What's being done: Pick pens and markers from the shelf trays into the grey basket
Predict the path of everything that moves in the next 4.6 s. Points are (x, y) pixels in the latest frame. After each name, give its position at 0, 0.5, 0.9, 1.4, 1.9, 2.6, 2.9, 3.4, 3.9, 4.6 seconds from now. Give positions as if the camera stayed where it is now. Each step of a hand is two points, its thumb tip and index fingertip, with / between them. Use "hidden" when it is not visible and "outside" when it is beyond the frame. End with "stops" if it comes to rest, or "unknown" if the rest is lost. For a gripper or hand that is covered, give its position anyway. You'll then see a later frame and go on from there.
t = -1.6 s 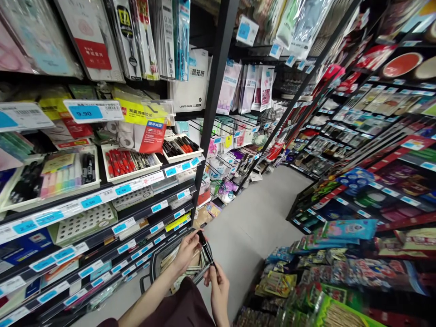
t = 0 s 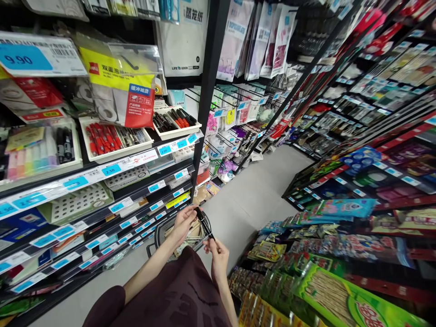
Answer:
black marker with white label: (205, 224) (207, 226) (209, 230) (208, 233) (207, 234) stops
left hand: (197, 211)/(198, 206) (199, 216)/(199, 209) (201, 218)/(202, 212) (202, 221)/(202, 215) (200, 220)/(200, 213) (199, 220)/(200, 213) (200, 219)/(201, 212) (200, 218)/(200, 211) (199, 219)/(199, 212) (196, 216)/(196, 212)
right hand: (212, 240)/(206, 240) (218, 239)/(215, 233) (216, 242)/(216, 235) (216, 244)/(216, 236) (214, 245)/(214, 240) (214, 250)/(211, 246) (214, 250)/(212, 245) (212, 246)/(214, 243) (214, 246)/(209, 255) (208, 245)/(205, 254)

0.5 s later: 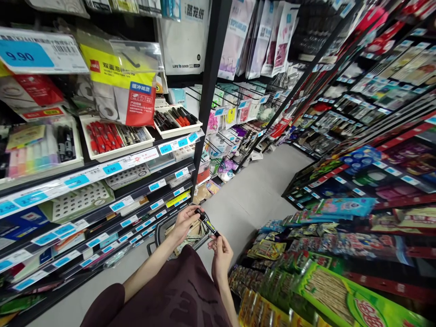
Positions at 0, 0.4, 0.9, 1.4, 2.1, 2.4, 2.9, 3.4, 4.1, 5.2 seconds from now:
black marker with white label: (208, 224) (209, 228) (209, 231) (208, 232) (207, 233) (208, 232) (208, 233) (206, 233) (206, 234) (203, 235)
black marker with white label: (205, 222) (207, 225) (205, 226) (203, 226) (202, 226) (202, 226) (203, 225) (202, 226) (200, 227) (198, 227)
right hand: (219, 237)/(215, 231) (217, 240)/(217, 233) (217, 242)/(217, 235) (214, 243)/(215, 238) (215, 248)/(212, 244) (215, 248)/(213, 243) (213, 244)/(215, 242) (215, 244)/(210, 253) (208, 243)/(206, 252) (212, 240)/(204, 265)

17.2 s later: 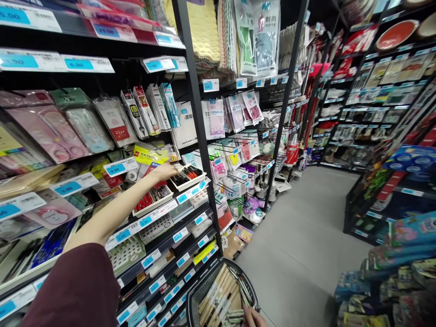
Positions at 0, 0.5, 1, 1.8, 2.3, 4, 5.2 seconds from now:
left hand: (175, 176)/(181, 175) (190, 194)/(197, 193) outside (218, 326)/outside (229, 324)/(231, 326) outside unknown

